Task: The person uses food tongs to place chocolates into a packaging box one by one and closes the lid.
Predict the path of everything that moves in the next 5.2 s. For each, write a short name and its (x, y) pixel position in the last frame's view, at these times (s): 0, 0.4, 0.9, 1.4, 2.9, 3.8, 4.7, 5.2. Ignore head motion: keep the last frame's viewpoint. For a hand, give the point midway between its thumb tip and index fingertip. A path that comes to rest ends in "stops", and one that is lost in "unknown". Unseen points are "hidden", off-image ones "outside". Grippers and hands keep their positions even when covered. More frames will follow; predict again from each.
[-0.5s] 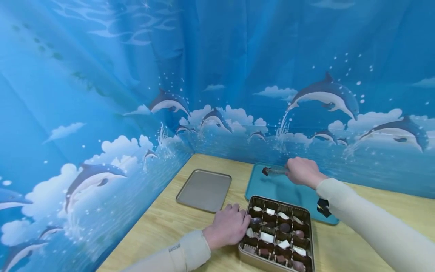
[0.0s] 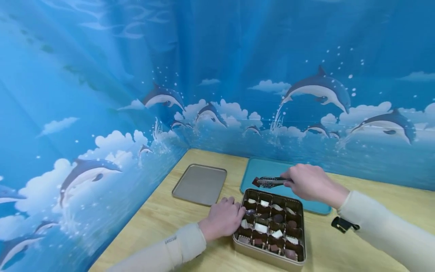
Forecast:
metal food tongs: (284, 181) (287, 205) (286, 224) (316, 203) (337, 204) (356, 209) stops
square metal tin lid: (200, 184) (200, 184) (200, 184) (200, 184) (200, 184) (203, 178) (249, 171) (278, 214)
brown chocolate piece: (257, 182) (254, 205) (247, 230) (244, 238) (244, 238) (244, 238) (244, 238) hidden
left hand: (241, 207) (241, 207) (242, 206) (242, 207) (236, 200) (214, 192) (224, 152) (251, 172)
right hand: (282, 181) (282, 205) (276, 226) (303, 203) (325, 203) (317, 203) (304, 180) (311, 181)

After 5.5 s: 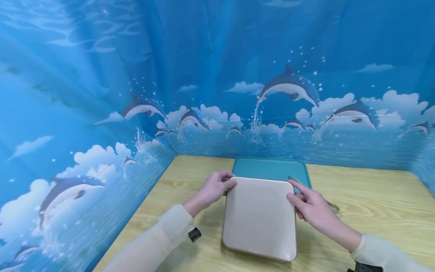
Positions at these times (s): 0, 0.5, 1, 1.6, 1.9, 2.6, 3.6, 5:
square metal tin lid: (260, 217) (257, 217) (257, 219) (258, 218) (258, 218) (258, 218) (257, 215) (273, 219)
left hand: (237, 180) (238, 185) (239, 188) (239, 190) (240, 190) (234, 191) (224, 233) (247, 188)
right hand: (285, 186) (282, 191) (281, 193) (280, 197) (283, 199) (284, 201) (291, 254) (302, 200)

